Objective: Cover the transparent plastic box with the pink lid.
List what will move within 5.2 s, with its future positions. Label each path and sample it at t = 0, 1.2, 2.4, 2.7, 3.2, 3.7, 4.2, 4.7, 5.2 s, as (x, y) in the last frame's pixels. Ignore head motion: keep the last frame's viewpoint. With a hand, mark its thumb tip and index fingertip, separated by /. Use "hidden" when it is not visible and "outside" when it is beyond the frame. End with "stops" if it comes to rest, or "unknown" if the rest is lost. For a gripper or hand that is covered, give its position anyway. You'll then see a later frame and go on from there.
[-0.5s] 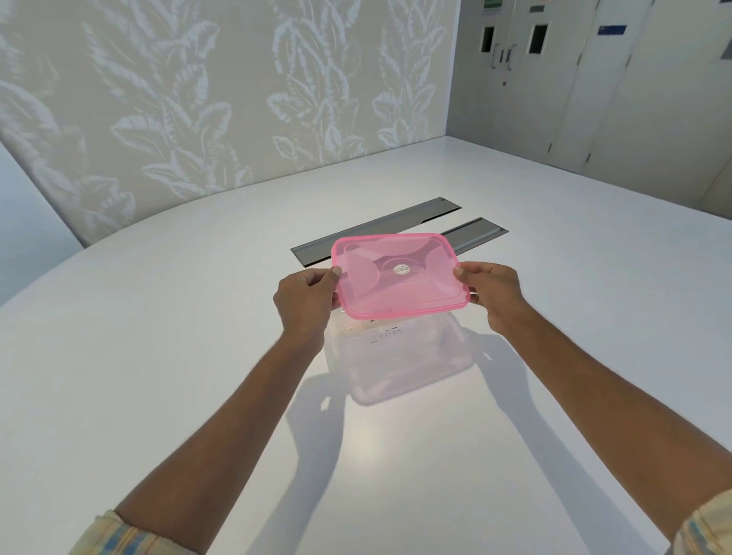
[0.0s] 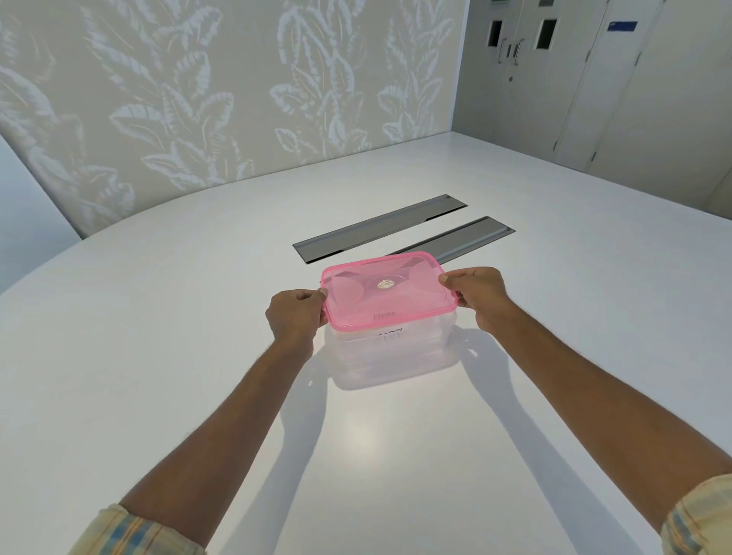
left hand: (321, 291)/(323, 301) (349, 304)/(328, 286) (364, 342)/(355, 309) (355, 313)/(340, 293) (328, 269)/(319, 292) (320, 273)/(321, 294) stops
right hand: (441, 281)/(445, 281) (436, 292)/(444, 273) (444, 331)/(444, 298) (430, 309)/(441, 290) (414, 281)/(426, 272) (412, 285)/(421, 275) (333, 340)/(346, 311) (337, 333)/(346, 315) (337, 334)/(342, 315)

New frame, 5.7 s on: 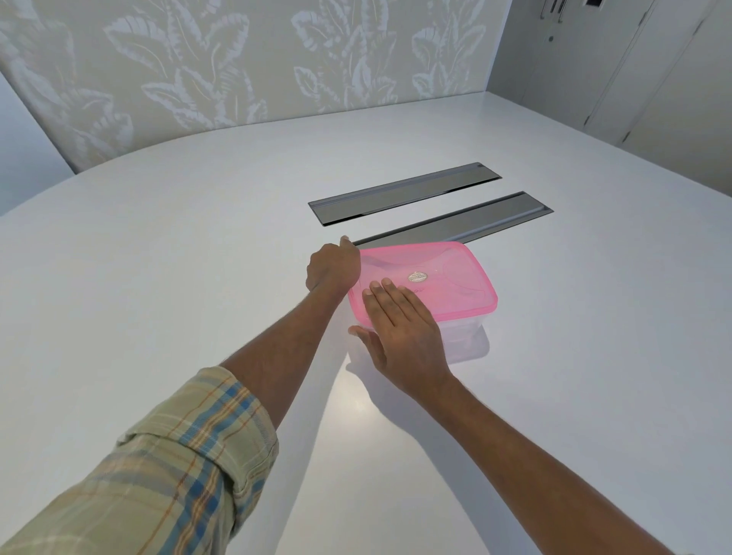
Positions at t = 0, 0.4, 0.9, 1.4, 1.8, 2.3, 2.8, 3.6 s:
left hand: (342, 239)/(342, 265) (350, 257)/(344, 291) (347, 259)/(349, 296) (350, 259)/(341, 294) (349, 259)/(342, 295) (347, 256)/(335, 290) (348, 235)/(335, 260) (359, 223)/(343, 247)
right hand: (361, 321)/(378, 290) (365, 316)/(377, 291) (368, 316)/(375, 293) (430, 280)/(453, 279) (473, 250)/(484, 293) (474, 250)/(487, 279) (437, 231)/(453, 250) (433, 222)/(449, 247)

